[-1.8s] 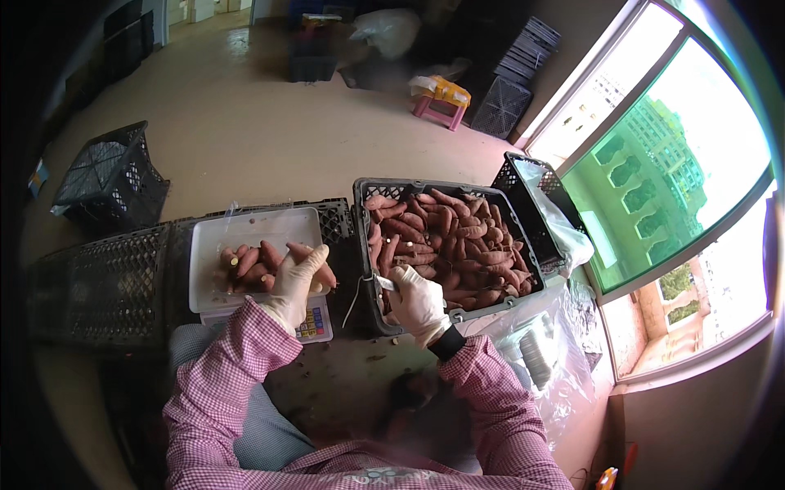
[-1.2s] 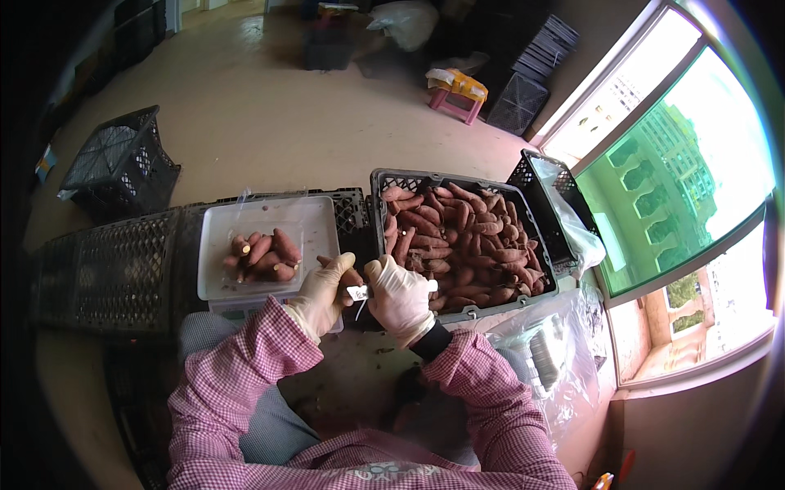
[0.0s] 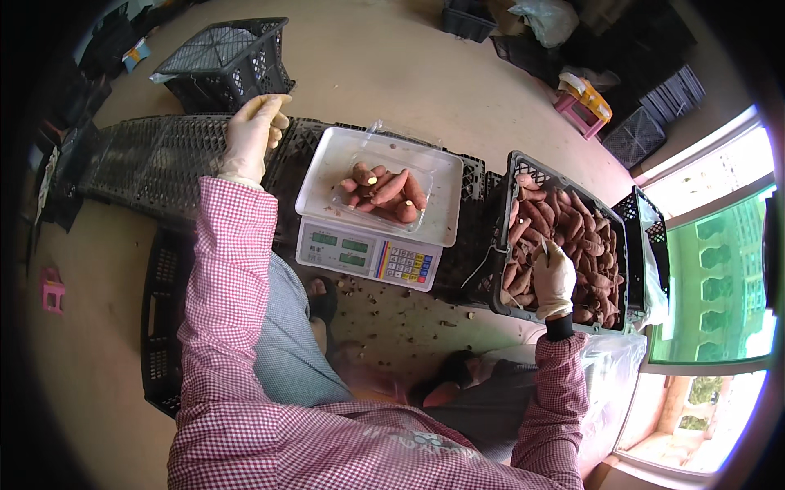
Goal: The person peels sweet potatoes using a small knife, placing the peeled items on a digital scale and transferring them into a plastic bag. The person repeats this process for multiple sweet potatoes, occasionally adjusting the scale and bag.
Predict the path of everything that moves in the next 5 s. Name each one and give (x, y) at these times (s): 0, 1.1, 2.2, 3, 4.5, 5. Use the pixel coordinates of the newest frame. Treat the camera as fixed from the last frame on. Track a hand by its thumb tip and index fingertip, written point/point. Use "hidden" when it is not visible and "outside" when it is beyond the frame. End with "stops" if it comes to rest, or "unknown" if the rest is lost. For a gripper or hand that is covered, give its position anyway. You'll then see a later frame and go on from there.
small knife: (545, 250) (437, 206) hidden hidden hidden hidden
clear plastic box full of sweet potatoes: (384, 192) (394, 193) (403, 138) (190, 277) hidden hidden
trimmed reddish sweet potato: (390, 187) (397, 192) (380, 115) (191, 275) hidden hidden
left hand: (278, 97)/(288, 98) (374, 189)/(351, 186) (386, 129)/(381, 111) (181, 288)/(166, 300) (323, 48)/(340, 34) (331, 101)/(342, 95)
right hand: (539, 253)/(539, 239) (423, 213)/(423, 218) (438, 209)/(443, 208) (441, 304)/(434, 309) (562, 396)/(564, 396) (624, 394)/(622, 396)

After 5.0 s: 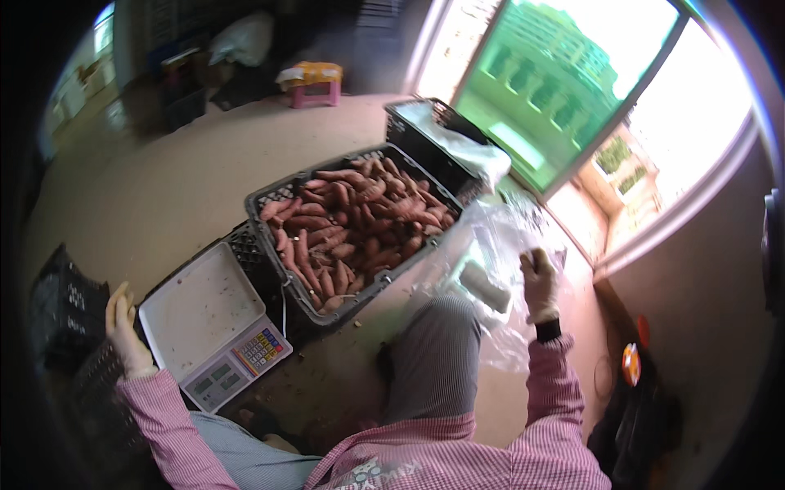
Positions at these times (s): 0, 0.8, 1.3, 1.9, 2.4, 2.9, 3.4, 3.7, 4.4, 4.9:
small knife: hidden (249, 301) hidden hidden (306, 234) (321, 238) (304, 235) (346, 236) hidden hidden
clear plastic clamshell box: (509, 239) (207, 322) (205, 311) (205, 311) (205, 311) (205, 311) (205, 311) (205, 311) (205, 311) (209, 317)
long slender sweet potato: hidden hidden hidden (334, 250) (298, 253) (262, 245) (260, 257) (185, 265) (209, 315) (200, 307)
left hand: (119, 298)/(122, 285) (137, 294)/(140, 285) (234, 274)/(234, 271) (256, 240)/(271, 269) (303, 264)/(298, 244) (277, 240)/(273, 237) (259, 240)/(260, 251) (189, 243)/(184, 257) (217, 327)/(200, 312) (169, 307)/(171, 315)
right hand: (522, 257)/(524, 259) (247, 304)/(238, 285) (344, 276)/(348, 262) (330, 266)/(328, 254) (310, 241)/(309, 231) (326, 241)/(329, 237) (309, 241)/(313, 237) (343, 240)/(346, 237) (331, 284)/(340, 272) (330, 286)/(339, 271)

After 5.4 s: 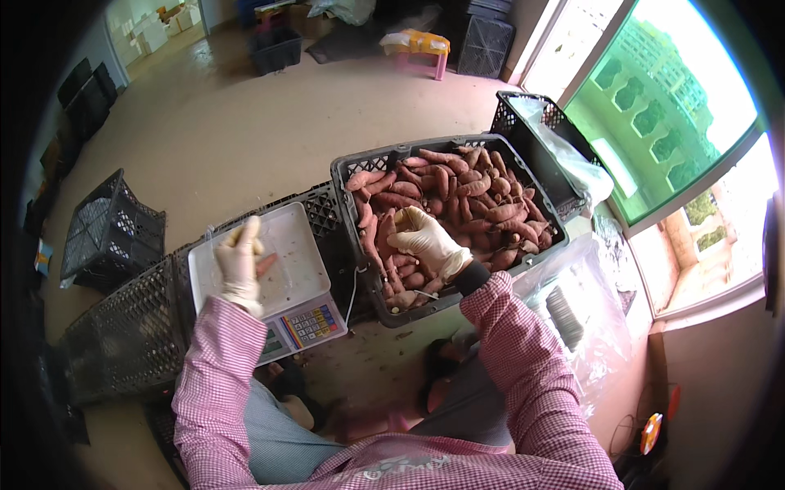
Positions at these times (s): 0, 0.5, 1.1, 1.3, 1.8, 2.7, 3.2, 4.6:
small knife: hidden hidden (406, 229) (383, 240) (433, 215) (425, 226) (382, 257) (413, 219)
small tapered sweet potato: (402, 225) (358, 238) (350, 235) (352, 236) (337, 227) (318, 291) (342, 272) (308, 277)
short stubby sweet potato: hidden hidden hidden hidden hidden (396, 240) (357, 258) (319, 246)
left hand: (254, 217)/(257, 237) (359, 246)/(360, 242) (356, 233)/(355, 228) (348, 237)/(350, 229) (326, 221)/(342, 216) (335, 251)/(346, 264) (371, 269)/(365, 249) (317, 225)/(327, 238)
right hand: (389, 240)/(391, 225) (372, 251)/(375, 240) (402, 230)/(402, 223) (378, 246)/(384, 229) (430, 220)/(437, 220) (406, 244)/(410, 247) (387, 263)/(382, 246) (409, 221)/(412, 213)

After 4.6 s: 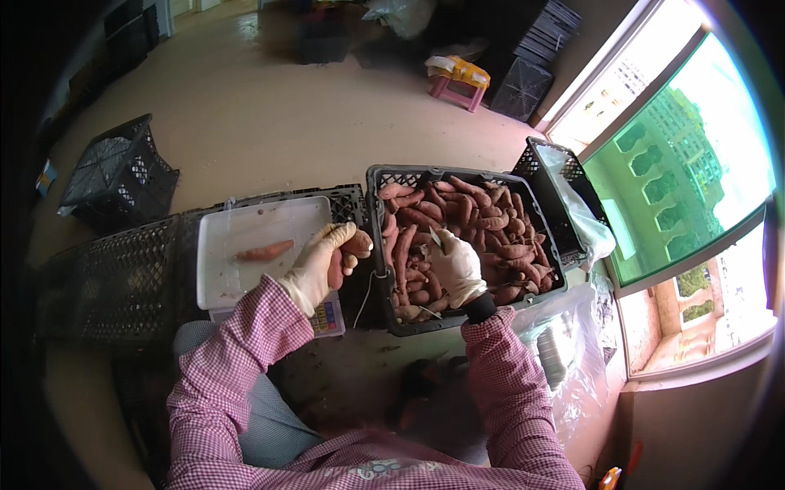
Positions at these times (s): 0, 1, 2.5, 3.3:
small knife: (435, 239) hidden (398, 261) (443, 249)
small tapered sweet potato: (335, 269) hidden (277, 271) hidden
short stubby sweet potato: (356, 243) hidden (249, 275) (249, 275)
long reddish sweet potato: hidden hidden (370, 244) (337, 223)
left hand: (350, 223)/(356, 238) (322, 242)/(314, 240) (378, 230)/(388, 246) (349, 217)/(344, 223)
right hand: (432, 240)/(434, 234) (443, 275)/(449, 270) (398, 264)/(406, 251) (415, 252)/(412, 260)

